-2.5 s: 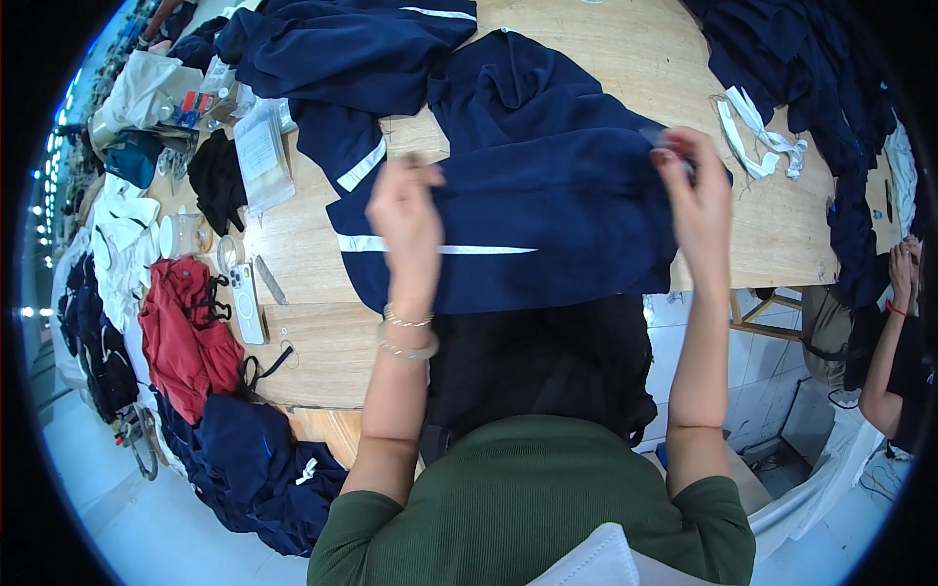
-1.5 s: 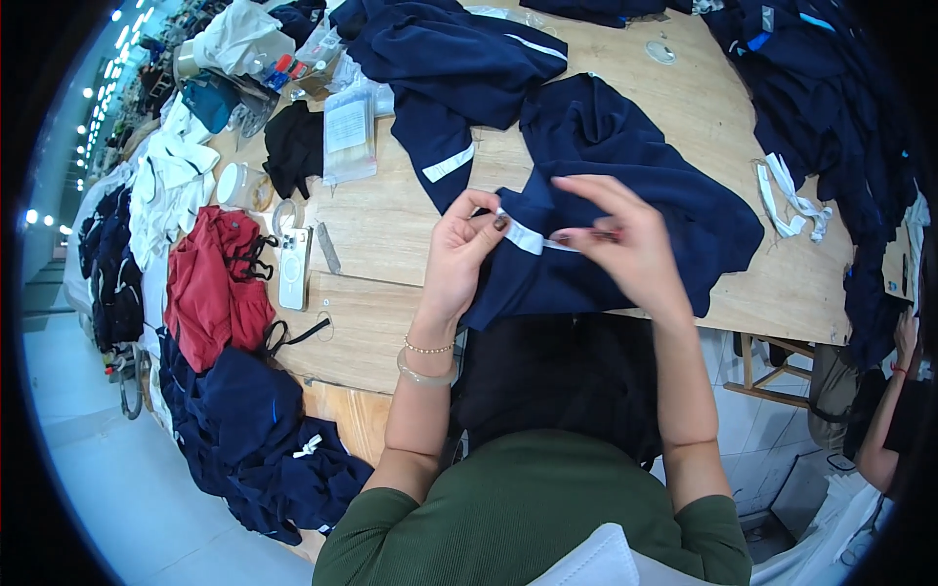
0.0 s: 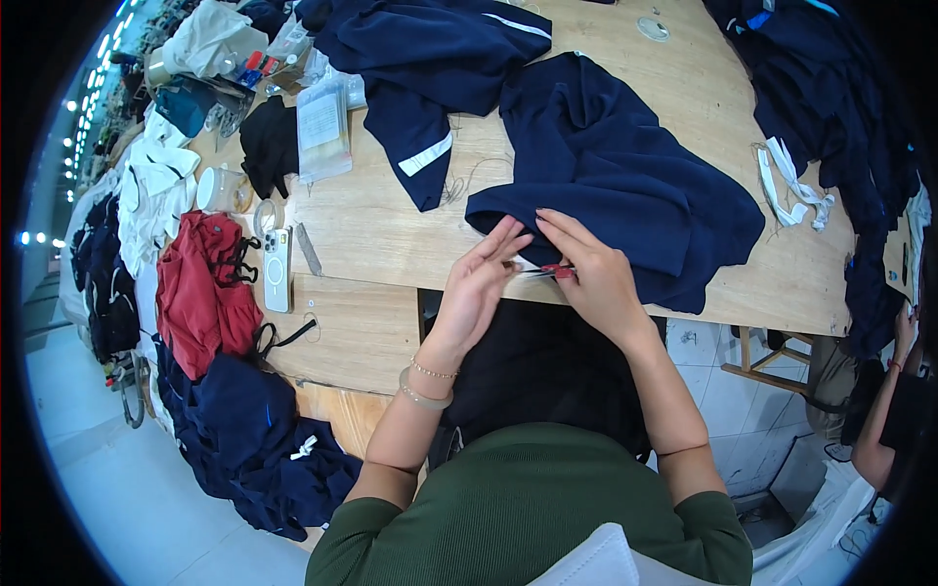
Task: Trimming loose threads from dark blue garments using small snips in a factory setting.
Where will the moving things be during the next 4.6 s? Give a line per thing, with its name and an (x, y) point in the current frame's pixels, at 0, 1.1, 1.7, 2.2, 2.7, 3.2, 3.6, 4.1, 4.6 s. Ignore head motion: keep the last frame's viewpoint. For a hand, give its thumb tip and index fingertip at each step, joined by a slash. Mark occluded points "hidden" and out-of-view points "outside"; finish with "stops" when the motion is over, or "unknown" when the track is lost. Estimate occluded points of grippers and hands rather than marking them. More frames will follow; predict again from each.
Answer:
navy shorts with white stripe: (613, 190) (624, 183) stops
red-handled thread snips: (551, 271) (653, 236) (649, 221) (649, 221) (660, 214) (665, 190) (658, 206) (628, 215) (622, 221)
left hand: (503, 261)/(512, 219) (558, 212)/(566, 230) (567, 207)/(575, 222) (562, 209)/(577, 219) (565, 218)/(549, 184) (560, 229)/(578, 231) (542, 201)/(573, 204) stops
right hand: (564, 275)/(542, 232) (643, 246)/(668, 231) (632, 231)/(663, 213) (626, 236)/(661, 211) (636, 214)/(628, 201) (626, 212)/(623, 201) (647, 216)/(662, 204) (620, 229)/(640, 211) (613, 237)/(637, 214)

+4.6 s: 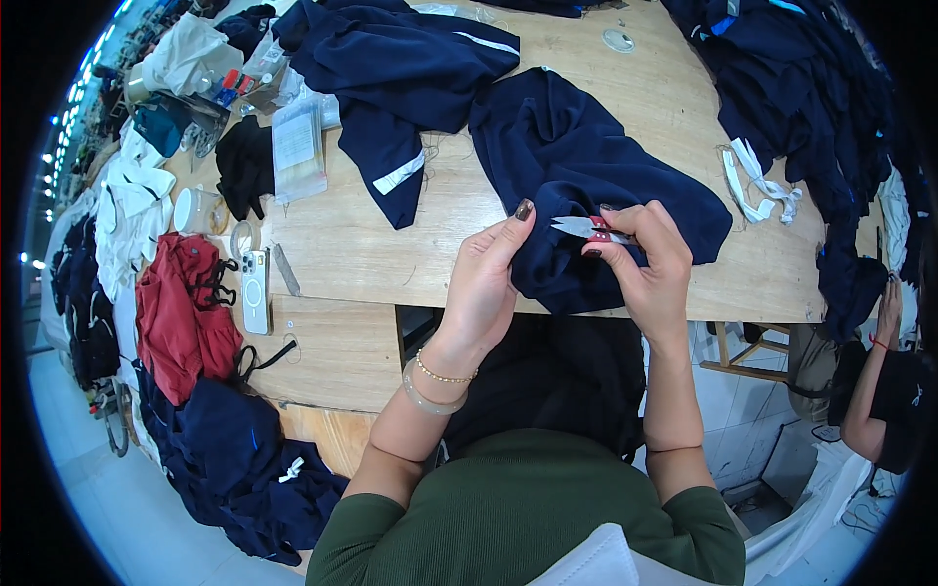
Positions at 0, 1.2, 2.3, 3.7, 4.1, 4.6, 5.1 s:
navy shorts with white stripe: (594, 188) (593, 189) (583, 194) (610, 198) (567, 179) stops
red-handled thread snips: (592, 229) (589, 224) (627, 262) (660, 25) (683, 264) (557, 233) (709, 215)
left hand: (520, 212)/(550, 218) (532, 217)/(557, 224) (419, 191)/(419, 177) (358, 218)/(367, 205) (384, 240)/(370, 241) (373, 238)/(373, 243) (355, 225)/(363, 227)
right hand: (585, 245)/(606, 221) (587, 240)/(608, 218) (629, 248)/(631, 219) (656, 19)/(650, 14) (670, 255)/(670, 261) (567, 227)/(564, 215) (686, 211)/(681, 213)

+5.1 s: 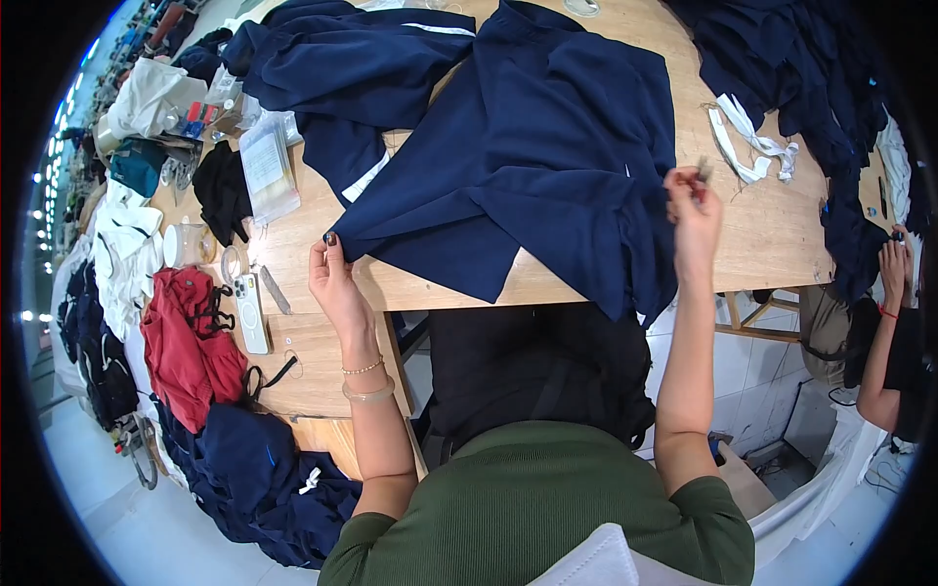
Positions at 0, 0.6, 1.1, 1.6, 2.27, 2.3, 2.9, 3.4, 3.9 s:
red-handled thread snips: (699, 180) (562, 198) (728, 203) (720, 210) (696, 264) (698, 260) (664, 266) (651, 223) (669, 252)
left hand: (330, 238)/(339, 238) (330, 237)/(341, 237) (328, 237)/(337, 233) (318, 243)/(344, 221) (329, 231)/(331, 216) (333, 231)/(330, 217) (587, 279)/(583, 244) (574, 278)/(566, 246) (568, 276)/(564, 245)
right hand: (674, 178)/(668, 181) (554, 202)/(555, 193) (705, 204)/(710, 193) (701, 209)/(708, 192) (668, 270)/(670, 270) (671, 267)/(672, 266) (626, 276)/(623, 274) (604, 238)/(614, 206) (612, 264)/(615, 226)

